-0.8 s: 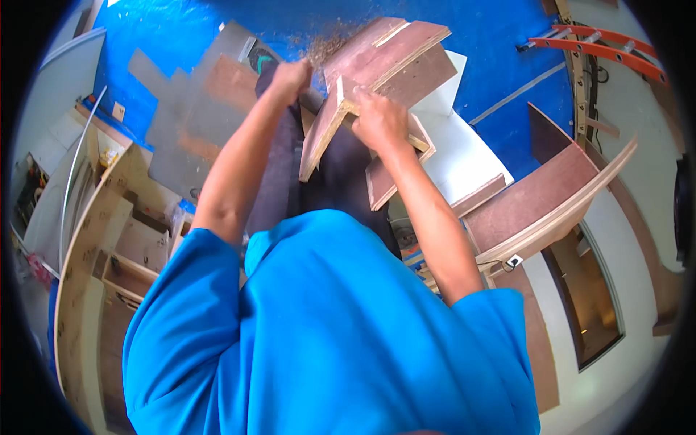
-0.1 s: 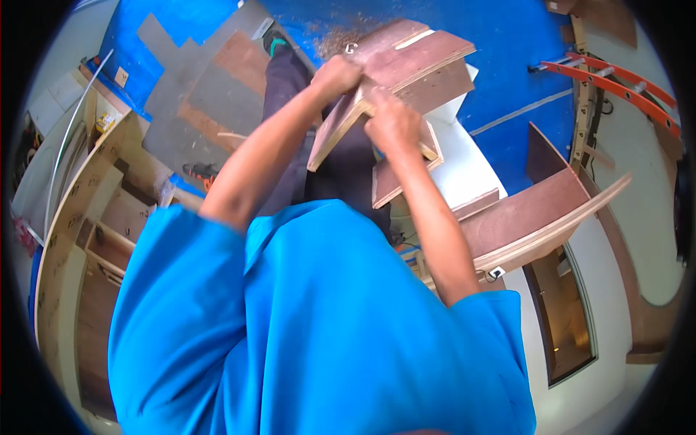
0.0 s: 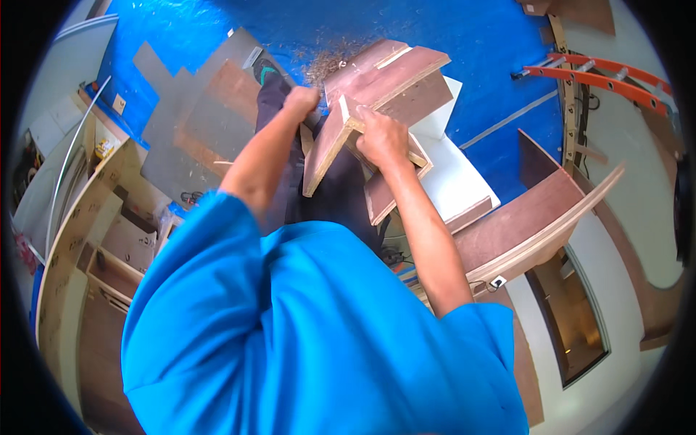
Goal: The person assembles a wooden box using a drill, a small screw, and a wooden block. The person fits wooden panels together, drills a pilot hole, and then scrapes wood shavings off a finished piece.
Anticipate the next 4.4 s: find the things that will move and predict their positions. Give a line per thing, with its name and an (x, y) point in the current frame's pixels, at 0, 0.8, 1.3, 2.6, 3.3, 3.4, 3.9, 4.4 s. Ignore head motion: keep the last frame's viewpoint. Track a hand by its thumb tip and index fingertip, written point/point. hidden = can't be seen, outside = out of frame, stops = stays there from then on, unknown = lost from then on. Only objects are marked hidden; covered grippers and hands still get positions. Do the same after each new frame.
plywood box assembly: (376, 94) (496, 160) (507, 172) (385, 108) (382, 107) (379, 108) stops
small wooden sanding block: (310, 122) (225, 127) (235, 120) (325, 126) (322, 137) (320, 136) (313, 130) (307, 126)
left hand: (317, 92)/(313, 103) (224, 109)/(222, 131) (239, 100)/(235, 119) (322, 124)/(329, 117) (331, 127)/(326, 123) (331, 111)/(325, 109) (321, 108)/(318, 109) (319, 108)/(319, 105)
right hand: (366, 129)/(364, 114) (556, 156)/(558, 140) (573, 166)/(568, 147) (341, 152)/(351, 141) (340, 167)/(340, 155) (337, 170)/(337, 159) (336, 173)/(337, 162) (337, 170)/(340, 166)

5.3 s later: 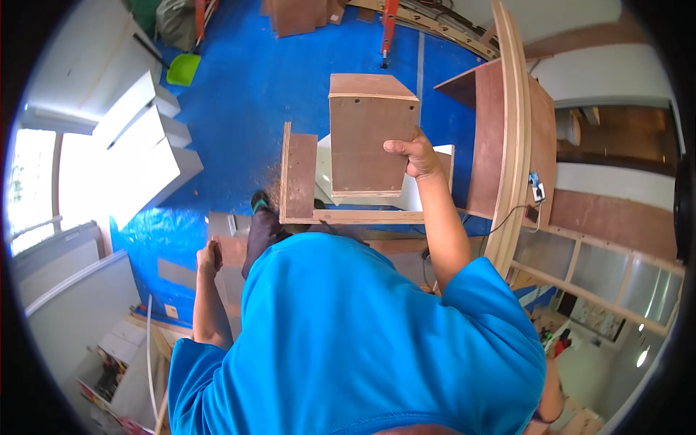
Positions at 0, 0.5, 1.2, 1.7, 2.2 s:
plywood box assembly: (372, 139) (376, 178) (396, 299) (380, 306) (280, 355)
small wooden sanding block: (216, 254) (200, 184) (341, 152) (339, 205) (310, 236)
left hand: (211, 239)/(215, 250) (209, 166)/(203, 183) (334, 141)/(341, 154) (341, 206)/(341, 193) (318, 233)/(305, 228)
right hand: (387, 146)/(381, 120) (395, 195)/(400, 162) (409, 305)/(408, 298) (383, 312)/(386, 309) (284, 365)/(285, 365)

